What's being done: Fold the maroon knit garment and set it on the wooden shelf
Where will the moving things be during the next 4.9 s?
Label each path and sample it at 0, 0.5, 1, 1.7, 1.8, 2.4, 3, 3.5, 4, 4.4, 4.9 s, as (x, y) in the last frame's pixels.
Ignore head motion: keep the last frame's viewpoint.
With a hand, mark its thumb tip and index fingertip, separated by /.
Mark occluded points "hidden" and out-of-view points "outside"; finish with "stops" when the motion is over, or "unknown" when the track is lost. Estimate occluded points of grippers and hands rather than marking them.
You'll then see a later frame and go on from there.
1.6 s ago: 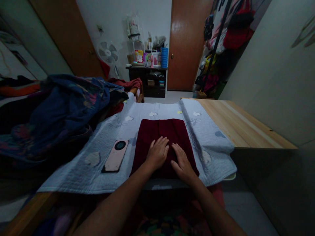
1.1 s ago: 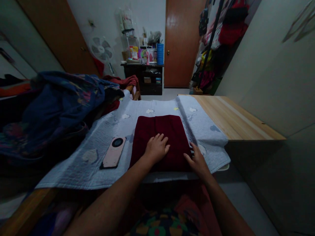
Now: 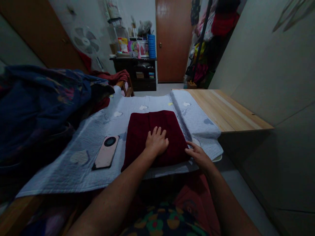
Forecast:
left hand: (167, 139)/(166, 131) (167, 139)/(166, 130) (165, 140)/(160, 126) (161, 135)/(158, 125) (155, 130)/(154, 123) (145, 125)/(143, 118) (147, 124)/(146, 118) (148, 122)/(147, 118) (149, 121)/(147, 117) (149, 118)/(148, 117) (150, 117)/(145, 116)
right hand: (185, 149)/(183, 143) (184, 141)/(185, 138) (162, 125)/(159, 119) (159, 127)/(160, 120) (158, 125)/(159, 119) (151, 124)/(151, 118) stops

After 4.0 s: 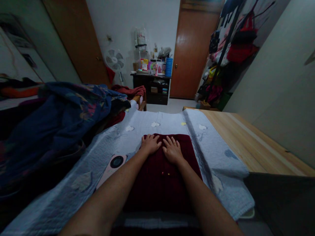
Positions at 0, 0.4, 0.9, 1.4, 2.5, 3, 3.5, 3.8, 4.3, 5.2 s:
left hand: (161, 142)/(159, 137) (162, 139)/(160, 137) (162, 137)/(157, 134) (162, 136)/(156, 137) (151, 140)/(140, 131) (150, 145)/(146, 141) (153, 143)/(148, 136) (153, 142)/(149, 132) (169, 154)/(170, 144) (169, 158)/(167, 145)

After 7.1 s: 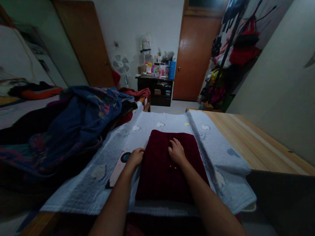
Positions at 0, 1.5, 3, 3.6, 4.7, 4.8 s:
right hand: (170, 147)/(170, 141) (169, 148)/(170, 141) (169, 148)/(170, 141) (170, 148)/(169, 142) (169, 141)/(168, 134) (169, 140)/(168, 133)

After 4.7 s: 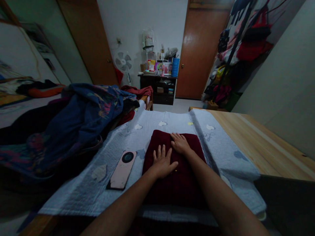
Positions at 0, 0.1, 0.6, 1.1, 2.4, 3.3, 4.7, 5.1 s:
maroon knit garment: (174, 165) (174, 165) (174, 165) (174, 165) (175, 166) (176, 164) (177, 117) (175, 157)
right hand: (172, 142)/(170, 134) (172, 140)/(171, 133) (179, 135)/(178, 128) (182, 147)/(180, 140) (195, 152)/(192, 152) (194, 150)/(192, 146) (191, 126)/(194, 118) (200, 151)/(195, 146)

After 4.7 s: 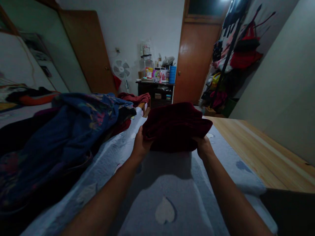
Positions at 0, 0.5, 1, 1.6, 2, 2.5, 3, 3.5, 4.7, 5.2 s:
maroon knit garment: (175, 127) (174, 172) (175, 184) (176, 190) stops
left hand: (159, 138)/(151, 123) (151, 177)/(144, 163) (144, 224)/(138, 185) (145, 206)/(141, 188) (170, 173)/(172, 162) (184, 180)/(181, 161) unknown
right hand: (191, 136)/(193, 127) (201, 165)/(196, 159) (202, 202)/(190, 197) (222, 210)/(218, 204) (216, 205)/(213, 200) (213, 204)/(211, 206) (240, 190)/(241, 199) (204, 167)/(203, 155) (173, 168)/(176, 155) (169, 171)/(176, 155)

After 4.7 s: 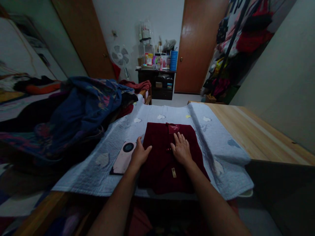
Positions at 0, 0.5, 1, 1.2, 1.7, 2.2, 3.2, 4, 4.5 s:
left hand: (150, 146)/(142, 136) (160, 149)/(162, 147) (161, 151)/(162, 152) (157, 146)/(158, 148) (133, 135)/(135, 139) (132, 145)/(130, 150) (165, 136)/(167, 129) (177, 141)/(175, 131) (184, 143)/(176, 130)

